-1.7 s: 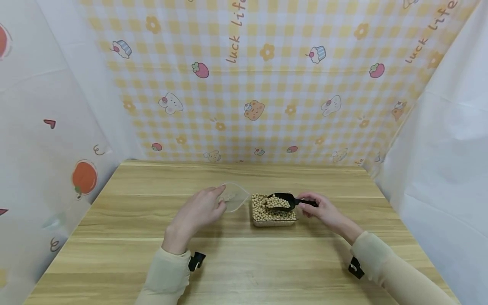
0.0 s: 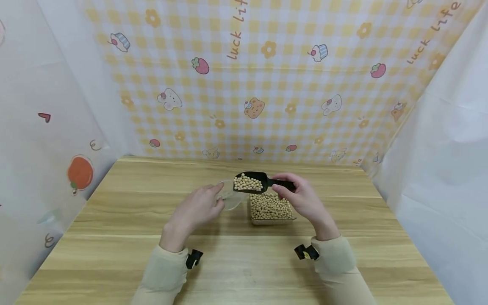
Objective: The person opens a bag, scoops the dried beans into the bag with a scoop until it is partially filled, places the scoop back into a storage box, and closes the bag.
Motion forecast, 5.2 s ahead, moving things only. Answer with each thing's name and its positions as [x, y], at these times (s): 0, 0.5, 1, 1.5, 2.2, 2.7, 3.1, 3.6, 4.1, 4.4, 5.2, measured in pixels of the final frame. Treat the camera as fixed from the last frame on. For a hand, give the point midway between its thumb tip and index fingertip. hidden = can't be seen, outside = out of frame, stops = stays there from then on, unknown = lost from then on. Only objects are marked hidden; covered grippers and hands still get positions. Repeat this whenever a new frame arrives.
black plastic scoop: [259, 182] [251, 187] [250, 192] [251, 192] [291, 189] [304, 197] [304, 201] [294, 204] [292, 207] [289, 207] [286, 205]
right hand: [270, 184] [259, 189] [255, 195] [256, 196] [300, 191] [312, 196] [307, 201] [298, 203] [296, 207] [293, 208] [290, 207]

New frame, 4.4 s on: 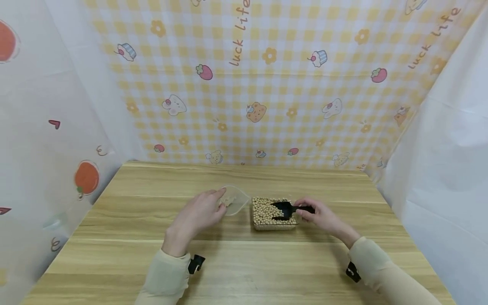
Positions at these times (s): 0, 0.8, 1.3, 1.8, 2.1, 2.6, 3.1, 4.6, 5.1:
black plastic scoop: [289, 209] [286, 207] [286, 207] [290, 202] [285, 196] [262, 195] [253, 189] [271, 191] [290, 202]
right hand: [293, 210] [290, 209] [293, 208] [297, 206] [293, 200] [270, 195] [259, 188] [278, 190] [294, 201]

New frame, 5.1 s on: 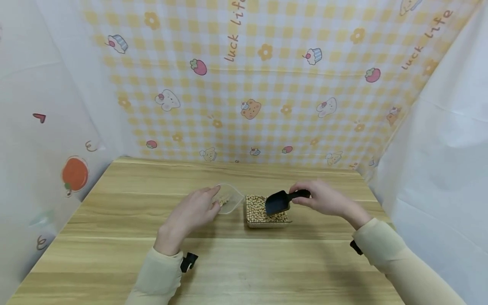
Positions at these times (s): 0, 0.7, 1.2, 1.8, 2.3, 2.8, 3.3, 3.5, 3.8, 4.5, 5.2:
black plastic scoop: [284, 200] [288, 202] [282, 206] [277, 206] [277, 206] [280, 204] [280, 199] [272, 196] [256, 190] [239, 187] [243, 185]
right hand: [288, 200] [291, 203] [285, 207] [281, 207] [283, 206] [288, 206] [288, 202] [280, 197] [266, 191] [246, 188] [249, 185]

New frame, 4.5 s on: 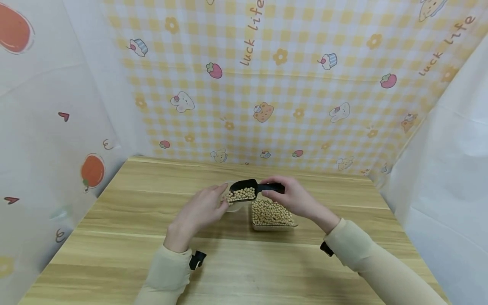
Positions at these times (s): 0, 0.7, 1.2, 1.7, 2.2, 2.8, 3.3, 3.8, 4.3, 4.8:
black plastic scoop: [252, 190] [255, 187] [276, 182] [297, 194] [294, 207] [289, 210] [285, 210] [285, 210] [286, 207] [293, 200]
right hand: [258, 190] [261, 188] [282, 183] [302, 196] [297, 207] [293, 212] [290, 211] [289, 210] [293, 209] [301, 203]

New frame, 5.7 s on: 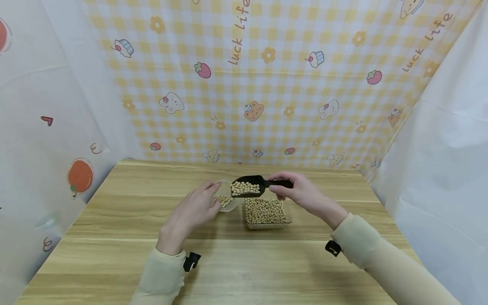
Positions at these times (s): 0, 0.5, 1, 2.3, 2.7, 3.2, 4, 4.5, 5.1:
black plastic scoop: [257, 186] [244, 183] [240, 182] [290, 205] [284, 205] [282, 206] [280, 207] [278, 208] [275, 208]
right hand: [266, 185] [250, 182] [242, 181] [292, 202] [288, 206] [286, 207] [285, 209] [281, 209] [280, 208]

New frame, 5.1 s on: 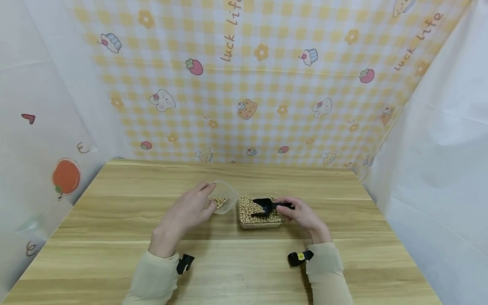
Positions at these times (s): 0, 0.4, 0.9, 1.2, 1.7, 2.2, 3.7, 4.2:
black plastic scoop: [269, 207] [269, 206] [276, 198] [275, 189] [251, 191] [240, 194] [250, 187] [272, 193]
right hand: [274, 207] [276, 206] [284, 199] [284, 192] [261, 193] [248, 196] [256, 185] [280, 191]

